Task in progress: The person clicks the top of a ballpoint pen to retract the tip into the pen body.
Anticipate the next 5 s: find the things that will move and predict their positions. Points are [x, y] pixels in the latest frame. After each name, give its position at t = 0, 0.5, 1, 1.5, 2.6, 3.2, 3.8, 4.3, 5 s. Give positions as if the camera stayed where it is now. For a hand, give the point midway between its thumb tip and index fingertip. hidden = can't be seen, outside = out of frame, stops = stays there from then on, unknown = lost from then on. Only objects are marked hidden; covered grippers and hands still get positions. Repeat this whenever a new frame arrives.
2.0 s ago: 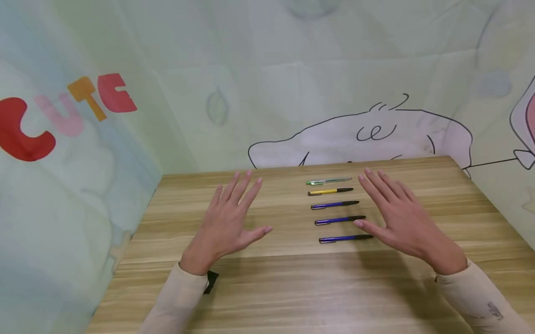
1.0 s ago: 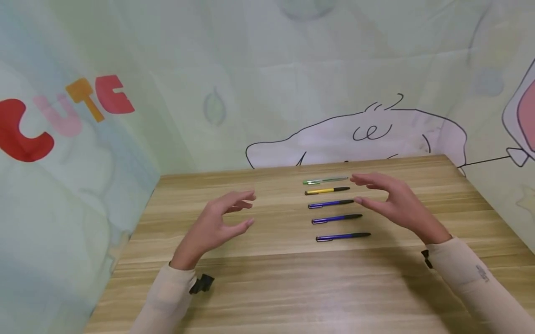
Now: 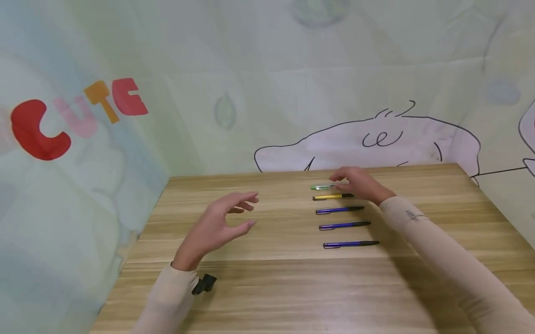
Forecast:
green and clear pen: [331, 186] [330, 187] [334, 182] [344, 184] [353, 190] [347, 187] [339, 184] [333, 183] [328, 184]
left hand: [248, 208] [263, 210] [250, 205] [254, 197] [269, 187] [278, 172] [310, 163] [316, 173] [318, 175]
right hand: [321, 184] [319, 186] [325, 182] [335, 185] [337, 189] [331, 185] [324, 180] [318, 177] [313, 179]

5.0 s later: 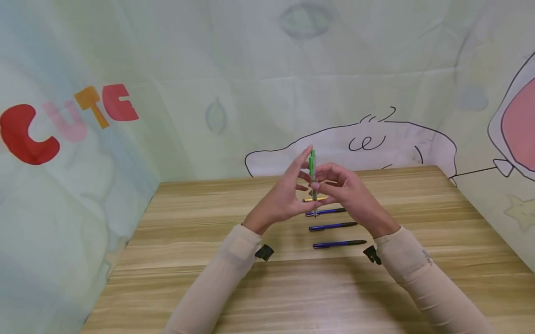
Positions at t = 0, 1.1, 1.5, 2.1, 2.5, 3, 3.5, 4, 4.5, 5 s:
green and clear pen: [313, 182] [313, 184] [313, 184] [316, 183] [320, 188] [325, 183] [319, 188] [314, 194] stops
left hand: [306, 176] [305, 178] [305, 178] [305, 176] [302, 179] [290, 193] [260, 203] [231, 207] [203, 210] [208, 210]
right hand: [302, 180] [301, 179] [301, 179] [304, 181] [308, 187] [313, 183] [308, 189] [305, 193] [310, 200] [314, 199]

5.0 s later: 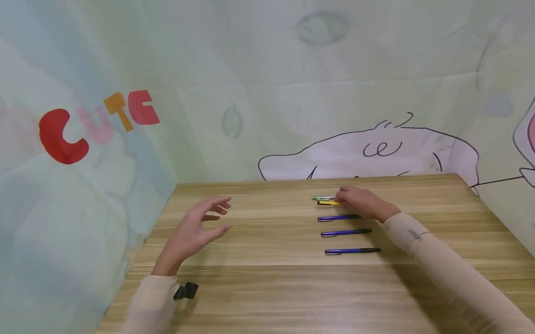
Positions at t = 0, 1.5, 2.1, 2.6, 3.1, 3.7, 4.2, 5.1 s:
yellow and black pen: [337, 203] [346, 195] [344, 192] [341, 188] [338, 185] [337, 184] [335, 191] [334, 194]
left hand: [222, 211] [280, 185] [302, 182] [316, 179] [326, 174] [329, 175] [325, 183] [325, 186]
right hand: [327, 204] [332, 195] [330, 192] [328, 187] [325, 183] [324, 182] [322, 187] [321, 190]

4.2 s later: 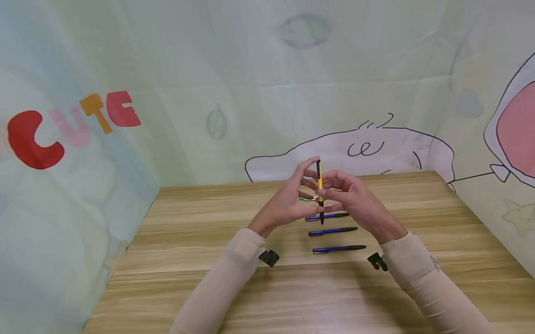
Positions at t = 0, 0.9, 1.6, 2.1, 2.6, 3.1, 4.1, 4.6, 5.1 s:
yellow and black pen: [320, 190] [321, 193] [321, 193] [323, 192] [329, 194] [329, 198] [319, 208] [327, 208] [327, 208]
left hand: [311, 182] [311, 186] [311, 187] [311, 187] [310, 185] [289, 195] [225, 210] [214, 208] [240, 202]
right hand: [308, 187] [308, 190] [307, 189] [308, 189] [310, 191] [313, 197] [308, 206] [313, 212] [316, 215]

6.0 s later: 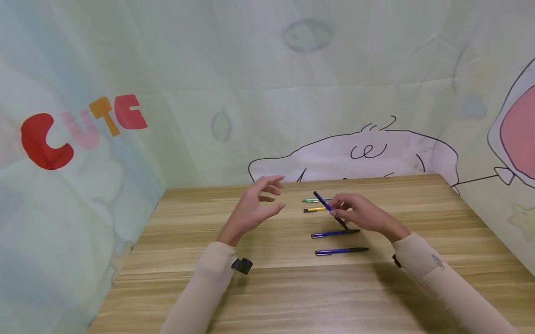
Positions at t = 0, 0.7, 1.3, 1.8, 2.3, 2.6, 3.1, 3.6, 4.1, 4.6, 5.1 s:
blue and black pen: [331, 211] [331, 208] [330, 197] [328, 193] [325, 194] [325, 194] [328, 194] [327, 197] [332, 202] [329, 207] [329, 209]
left hand: [275, 191] [293, 184] [313, 184] [318, 182] [318, 183] [317, 184] [318, 183] [315, 184] [301, 193] [271, 201] [238, 208]
right hand: [319, 212] [317, 208] [317, 196] [315, 192] [313, 191] [313, 191] [315, 192] [314, 195] [318, 202] [316, 209] [316, 209]

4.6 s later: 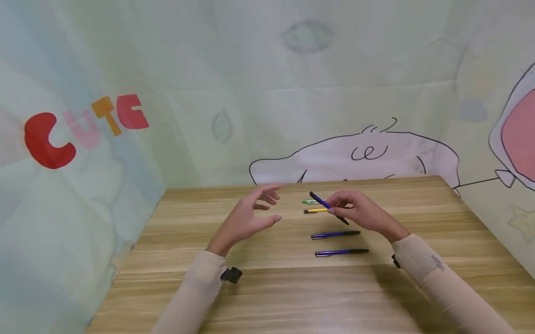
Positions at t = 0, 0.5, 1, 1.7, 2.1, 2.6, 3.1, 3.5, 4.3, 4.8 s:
blue and black pen: [329, 208] [329, 210] [329, 217] stops
blue and black pen: [335, 235] [335, 235] [335, 235] [335, 235] [335, 235] [336, 234] [339, 227] [338, 223] [333, 214] [327, 211]
left hand: [271, 201] [238, 208] [213, 216] [238, 210] [255, 208] [271, 206] [286, 200] [293, 197] [302, 193] [308, 193]
right hand: [316, 210] [316, 210] [316, 218] [319, 222] [321, 231] [325, 233] [327, 229] [325, 224] [321, 212] [314, 207]

